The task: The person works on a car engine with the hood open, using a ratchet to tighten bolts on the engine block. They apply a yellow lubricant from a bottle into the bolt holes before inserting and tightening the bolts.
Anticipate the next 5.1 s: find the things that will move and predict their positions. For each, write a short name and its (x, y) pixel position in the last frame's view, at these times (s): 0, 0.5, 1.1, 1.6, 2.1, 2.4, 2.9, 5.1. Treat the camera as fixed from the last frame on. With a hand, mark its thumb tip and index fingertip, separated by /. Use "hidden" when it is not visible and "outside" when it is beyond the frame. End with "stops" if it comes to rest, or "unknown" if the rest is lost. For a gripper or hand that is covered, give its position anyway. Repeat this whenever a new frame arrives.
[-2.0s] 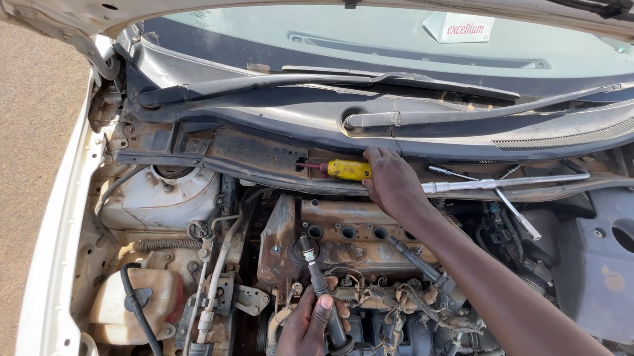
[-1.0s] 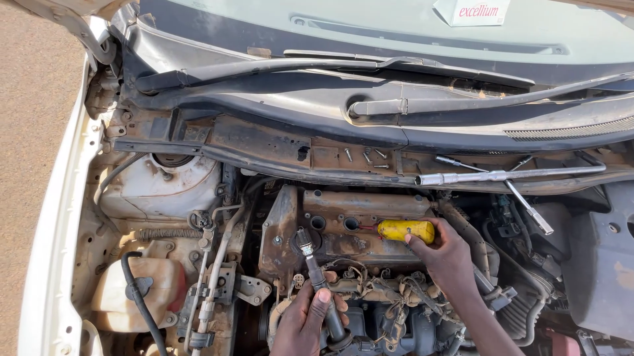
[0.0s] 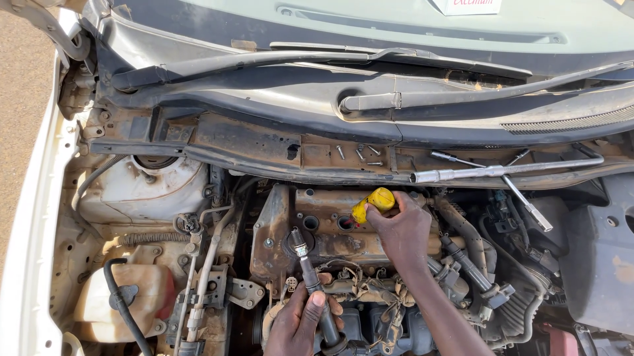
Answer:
yellow oil bottle with red nozzle: (372, 205) (372, 204) (372, 203) (373, 203) (374, 204) (385, 208) (422, 215) (347, 153)
black ignition coil: (320, 305) (319, 305) (317, 304) (318, 305) (317, 303) (318, 302) (328, 297) (287, 304)
spark plug: (299, 245) (299, 246) (299, 245) (298, 245) (298, 244) (300, 242) (319, 234) hidden
left hand: (316, 291)/(328, 275) (318, 291)/(329, 276) (317, 292)/(329, 276) (317, 290)/(328, 276) (316, 291)/(327, 275) (318, 289)/(329, 275) (328, 284)/(335, 268) (292, 296)/(285, 297)
right hand: (369, 205)/(380, 210) (368, 203)/(378, 206) (369, 201)/(378, 201) (370, 200)/(379, 201) (371, 202)/(380, 203) (385, 206)/(394, 206) (451, 215)/(434, 213) (438, 271)/(451, 256)

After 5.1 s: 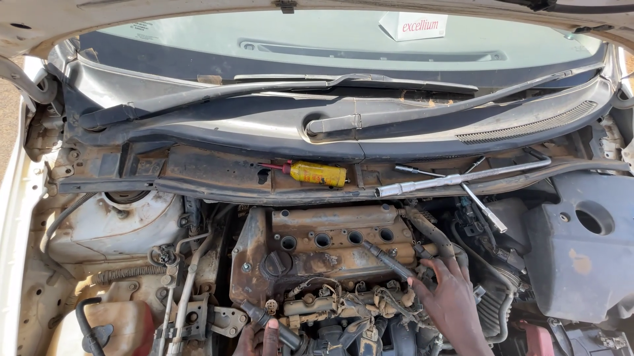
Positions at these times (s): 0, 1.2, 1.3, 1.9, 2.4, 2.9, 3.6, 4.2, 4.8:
black ignition coil: (271, 325) (282, 301) (282, 300) (284, 302) (289, 303) (291, 315) stops
black ignition coil: (390, 262) (362, 221) (360, 221) (358, 227) (373, 228) (373, 245) (377, 240) (364, 241) (371, 241)
left hand: (274, 317)/(268, 319) (296, 304)/(270, 298) (295, 306)/(264, 295) (296, 307)/(271, 302) (296, 310)/(269, 302) (297, 312)/(269, 304) outside outside outside
right hand: (412, 278)/(424, 262) (357, 230)/(366, 210) (355, 226)/(362, 208) (355, 232)/(356, 212) (363, 232)/(364, 233) (361, 231)/(368, 221) (366, 229)/(372, 213) (362, 236)/(364, 223) (359, 226)/(367, 225)

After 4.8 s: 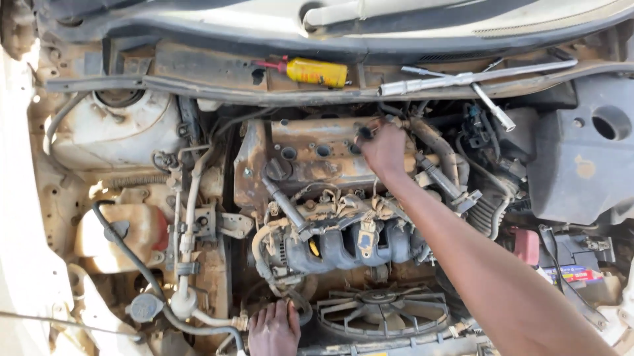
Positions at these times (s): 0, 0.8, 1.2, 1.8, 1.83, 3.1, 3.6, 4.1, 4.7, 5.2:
yellow oil bottle with red nozzle: (315, 72) (315, 72) (315, 72) (315, 72) (315, 72) (315, 72) (315, 72) (303, 77) (375, 97) (412, 153)
black ignition coil: (365, 133) (378, 142) (379, 150) (383, 151) (383, 150) (400, 182) (380, 233) (363, 240) (370, 251) (349, 262)
spark plug: hidden hidden (352, 147) (358, 146) (359, 145) (367, 143) (348, 190) (336, 176) (350, 169) (310, 164)
left hand: (291, 302)/(285, 312) (290, 303)/(284, 312) (290, 302)/(284, 313) (339, 160)/(350, 140) (340, 156)/(352, 139) (352, 140)/(371, 137) (354, 191)/(355, 185) (334, 181)/(350, 175) (348, 175)/(359, 167) (310, 173)/(300, 159)
right hand: (357, 134)/(365, 134) (376, 140)/(389, 122) (386, 153)/(398, 135) (394, 153)/(410, 136) (393, 153)/(411, 136) (425, 210)/(432, 183) (411, 126)/(412, 101) (314, 88)/(328, 78) (385, 119)/(397, 102) (419, 161)/(429, 153)

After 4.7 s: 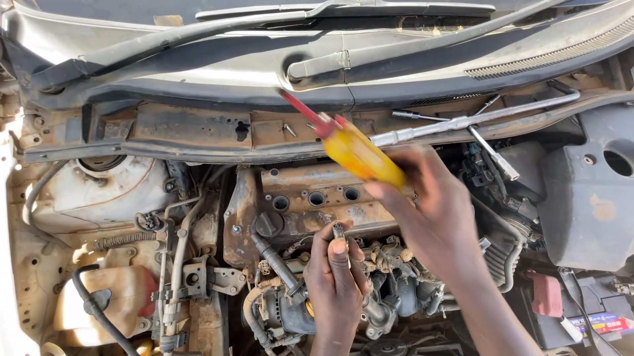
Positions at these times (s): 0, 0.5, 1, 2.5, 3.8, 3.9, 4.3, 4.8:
yellow oil bottle with red nozzle: (361, 155) (410, 200) (398, 190) (370, 170) (381, 172) (398, 174) (447, 194) (450, 200)
black ignition coil: (371, 309) (349, 321) (349, 321) (349, 321) (349, 321) (349, 321) hidden hidden
spark plug: (339, 232) (298, 220) (304, 227) (315, 226) (331, 210) (336, 201) (352, 191) hidden
left hand: (335, 242)/(350, 226) (298, 232)/(288, 213) (304, 239)/(297, 226) (318, 233)/(307, 220) (332, 214)/(326, 203) (336, 204)/(329, 199) (333, 201)/(343, 191) (394, 211)/(381, 187)
right hand: (370, 185)/(385, 161) (417, 212)/(428, 199) (400, 199)/(414, 179) (363, 173)/(377, 156) (374, 177)/(391, 163) (396, 177)/(409, 168) (467, 195)/(465, 192) (477, 201)/(457, 199)

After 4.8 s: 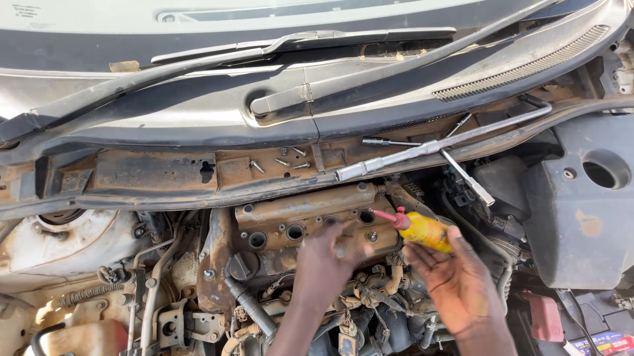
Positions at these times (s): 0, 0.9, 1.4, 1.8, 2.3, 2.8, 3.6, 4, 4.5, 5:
yellow oil bottle with red nozzle: (426, 231) (263, 284) (271, 296) (277, 291) (284, 287) (287, 298) (310, 281) (337, 277) (411, 280) (432, 219)
black ignition coil: hidden (430, 255) (395, 200) (380, 201) (368, 206) (373, 195) (433, 259) (433, 263) (430, 259) (430, 259)
spark plug: hidden hidden hidden hidden hidden hidden (379, 228) (394, 225) (399, 229) (399, 229)
left hand: (369, 247)/(355, 221) (279, 293)/(259, 278) (287, 303)/(271, 301) (294, 305)/(271, 290) (301, 301)/(279, 291) (306, 312)/(279, 300) (323, 300)/(295, 277) (349, 295)/(322, 269) (421, 289)/(418, 278) (184, 274)/(185, 276)
right hand: (454, 232)/(435, 228) (445, 274)/(465, 301) (396, 205)/(408, 177) (387, 212)/(385, 182) (385, 210)/(368, 196) (373, 198)/(377, 184) (462, 280)/(470, 269) (459, 296)/(465, 294) (426, 314)/(425, 268) (435, 226)/(441, 210)

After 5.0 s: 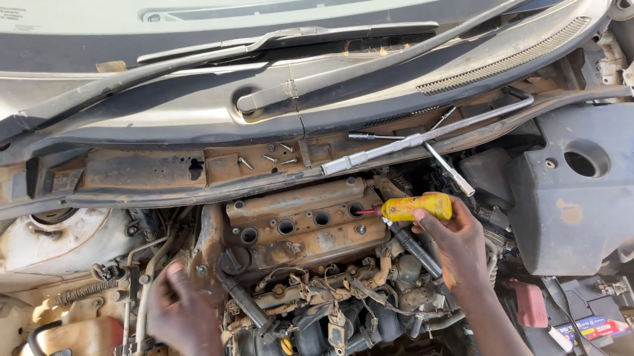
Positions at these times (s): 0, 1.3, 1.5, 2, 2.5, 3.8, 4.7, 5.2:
yellow oil bottle with red nozzle: (415, 208) (367, 193) (366, 190) (365, 186) (366, 185) (402, 194) (385, 130) (385, 130)
left hand: (175, 267)/(176, 269) (180, 264)/(188, 261) (179, 264)/(190, 260) (180, 265)/(192, 258) (180, 265)/(191, 260) stops
right hand: (417, 214)/(424, 198) (356, 196)/(372, 187) (355, 192)/(370, 184) (354, 188)/(368, 181) (355, 186)/(369, 178) (398, 194)/(414, 187) (391, 207)/(396, 198) (371, 205)/(383, 192)

